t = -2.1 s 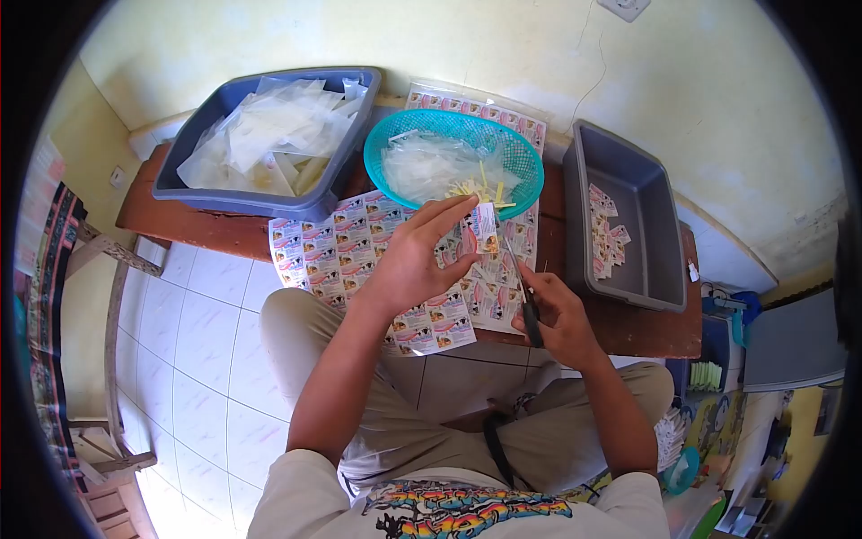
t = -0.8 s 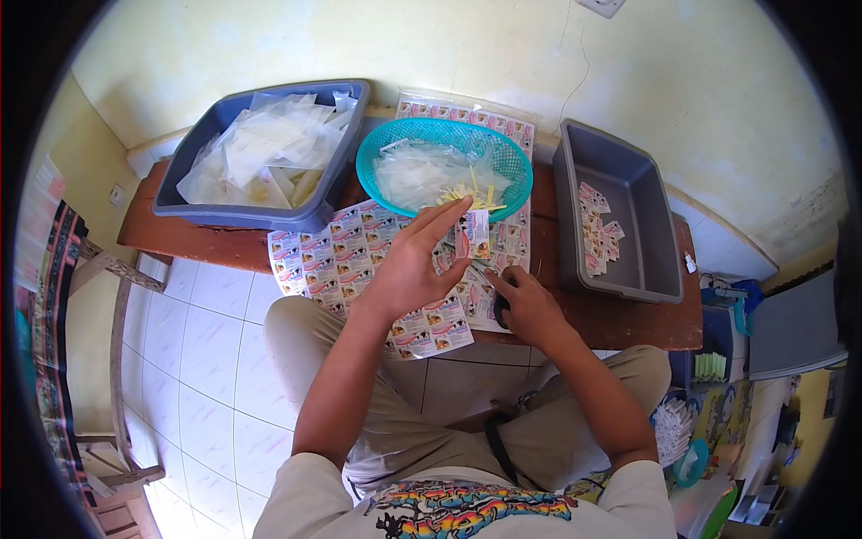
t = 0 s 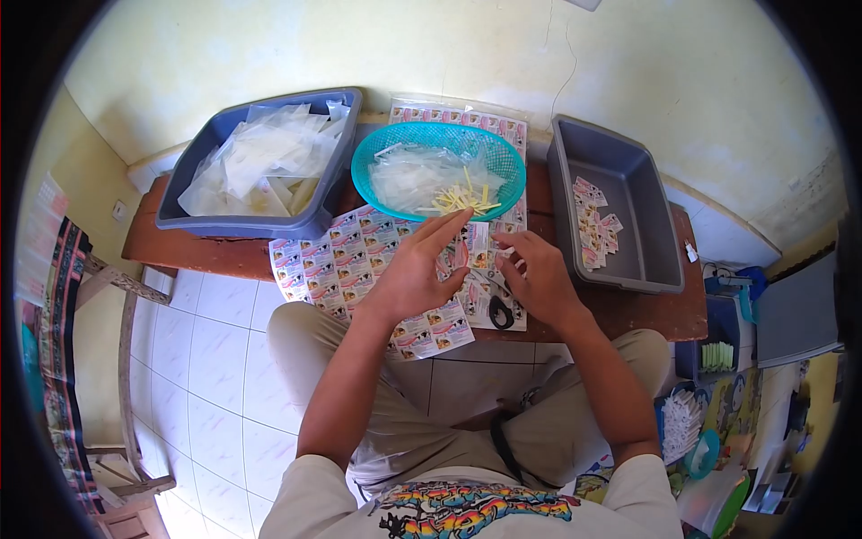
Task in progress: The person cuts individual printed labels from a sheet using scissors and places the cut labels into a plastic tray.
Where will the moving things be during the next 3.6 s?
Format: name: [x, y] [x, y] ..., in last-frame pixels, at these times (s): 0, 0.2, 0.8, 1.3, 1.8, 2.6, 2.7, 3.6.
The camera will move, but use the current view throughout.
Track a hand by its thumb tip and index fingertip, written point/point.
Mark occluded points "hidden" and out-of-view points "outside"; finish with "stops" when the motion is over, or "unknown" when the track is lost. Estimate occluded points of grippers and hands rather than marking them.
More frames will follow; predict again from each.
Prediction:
left hand: [462, 268]/[473, 206] [466, 272]/[484, 213] [462, 269]/[459, 207] [460, 264]/[467, 218] [458, 261]/[465, 219] [453, 268]/[461, 234] [453, 268]/[461, 235] [455, 258]/[466, 230]
right hand: [500, 266]/[495, 240] [493, 247]/[495, 232] [484, 235]/[487, 233] [483, 241]/[486, 232] [488, 241]/[489, 228] [501, 302]/[498, 272] [502, 305]/[495, 272] [512, 315]/[506, 268]

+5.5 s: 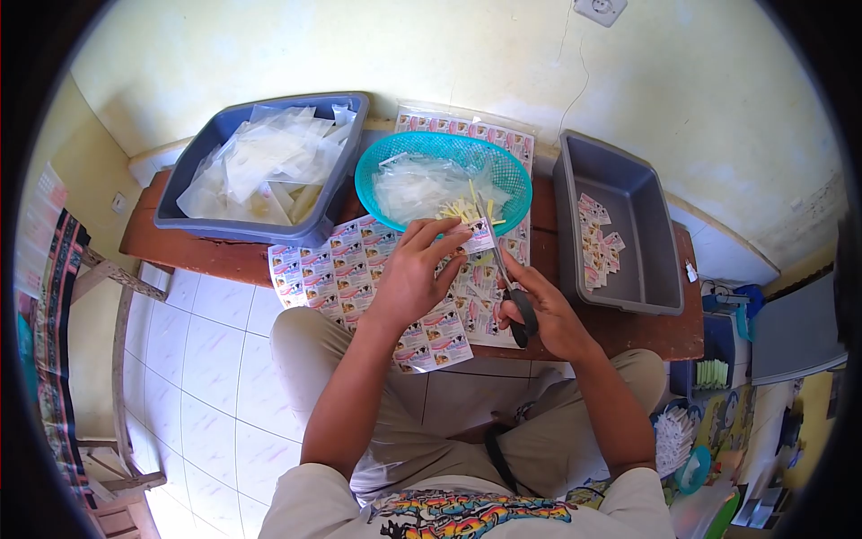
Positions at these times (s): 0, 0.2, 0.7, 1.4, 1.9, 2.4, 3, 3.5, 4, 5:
black-handled scissors: [506, 279] [505, 279] [505, 280] [504, 279] [504, 280] [504, 280] [502, 279] [504, 280] [503, 282] [503, 302]

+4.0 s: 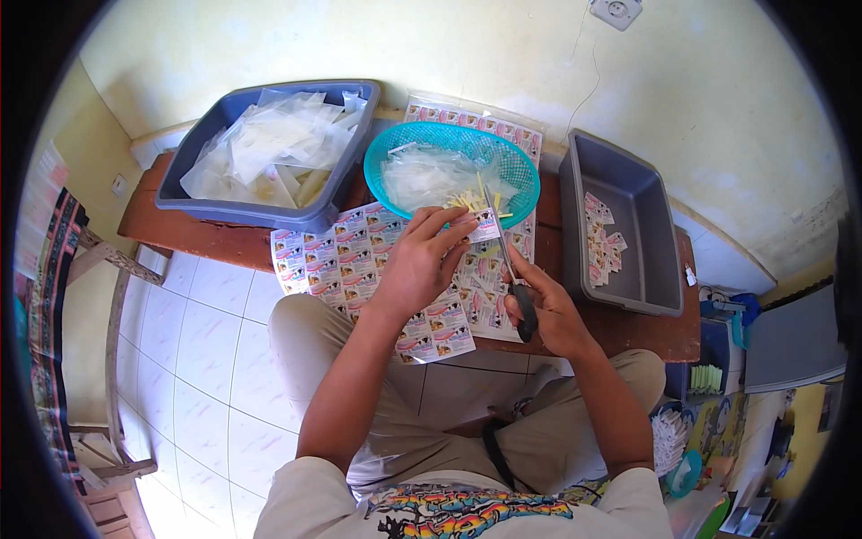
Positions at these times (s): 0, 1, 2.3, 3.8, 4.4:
black-handled scissors: [512, 274] [510, 294] [498, 281] [514, 299] [514, 299]
small printed label: hidden [470, 229] [486, 234] [568, 247] [625, 227]
right hand: [502, 301]/[506, 246] [511, 328]/[506, 274] [510, 306]/[497, 277] [577, 242]/[574, 240] [628, 230]/[625, 229]

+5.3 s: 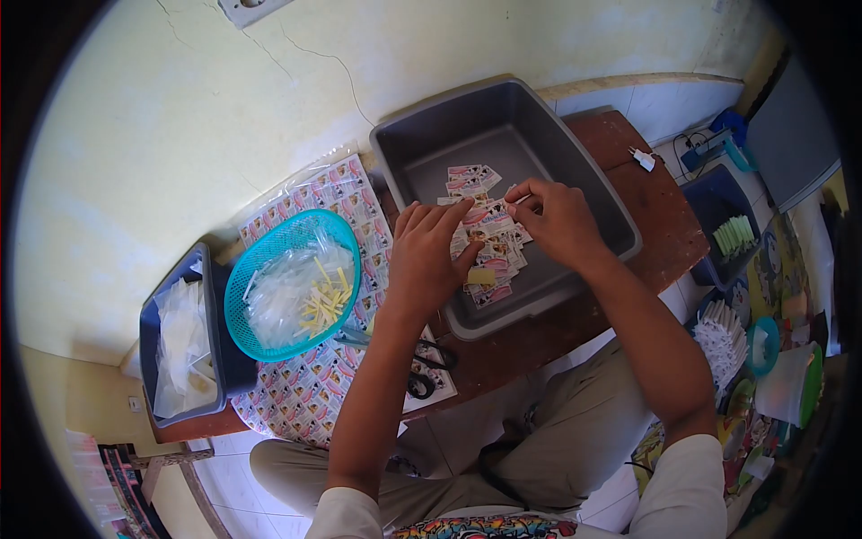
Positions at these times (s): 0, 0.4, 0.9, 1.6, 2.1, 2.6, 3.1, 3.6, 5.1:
left hand: [477, 242]/[470, 201] [485, 250]/[474, 206] [480, 245]/[470, 212] [361, 332]/[344, 307] [309, 392]/[292, 376] [336, 414]/[307, 391] [348, 414]/[321, 386] [355, 416]/[336, 390] [350, 414]/[315, 384]
right hand: [511, 208]/[514, 201] [516, 220]/[517, 207] [516, 219]/[518, 202] [393, 302]/[387, 278] [342, 383]/[333, 364] [356, 392]/[345, 367] [359, 386]/[351, 360] [362, 381]/[353, 364] [397, 379]/[375, 351]

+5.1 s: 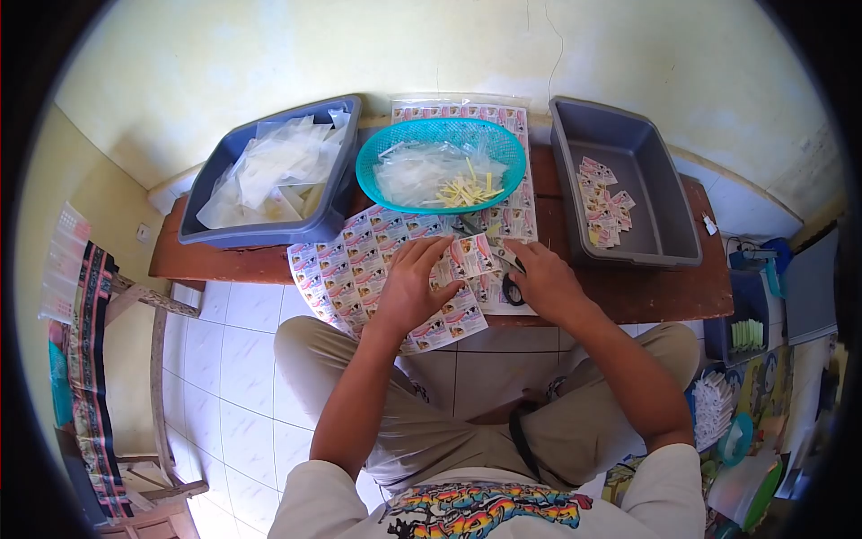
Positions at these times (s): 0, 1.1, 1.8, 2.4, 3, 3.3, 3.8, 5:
black-handled scissors: [510, 275] [510, 269] [530, 290] [509, 299] [505, 287] stops
short strip of printed labels: [470, 257] [462, 251] [456, 238] [475, 238] [482, 234] [483, 236] [482, 237] hidden
left hand: [456, 284]/[451, 236] [449, 279]/[440, 237] [445, 266]/[432, 227] [464, 268]/[449, 223] [473, 264]/[456, 211] stops
right hand: [515, 270]/[508, 240] [524, 304]/[518, 263] [517, 339]/[528, 265] [497, 336]/[503, 267] [496, 325]/[497, 261] stops

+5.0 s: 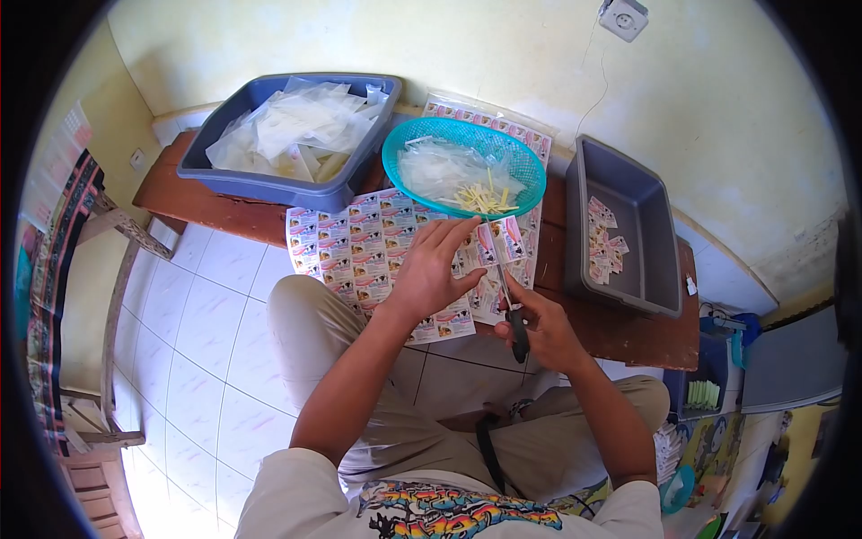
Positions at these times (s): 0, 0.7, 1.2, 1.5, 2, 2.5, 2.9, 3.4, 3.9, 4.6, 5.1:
black-handled scissors: [508, 296] [511, 299] [511, 298] [511, 299] [510, 296] [510, 290] [506, 283] [507, 277] [504, 282] [520, 285] [520, 285]
short strip of printed labels: hidden [499, 246] [498, 246] [498, 245] [495, 245] [484, 247] [481, 245] [490, 240] [492, 237] [503, 249] [507, 247]
right hand: [492, 332]/[502, 272] [497, 335]/[506, 275] [496, 335]/[506, 275] [496, 334]/[506, 274] [498, 336]/[506, 275] [497, 329]/[507, 271] [495, 332]/[506, 277] [512, 313]/[507, 271] [512, 300]/[505, 268] [518, 246]/[514, 225] [515, 243]/[515, 225]

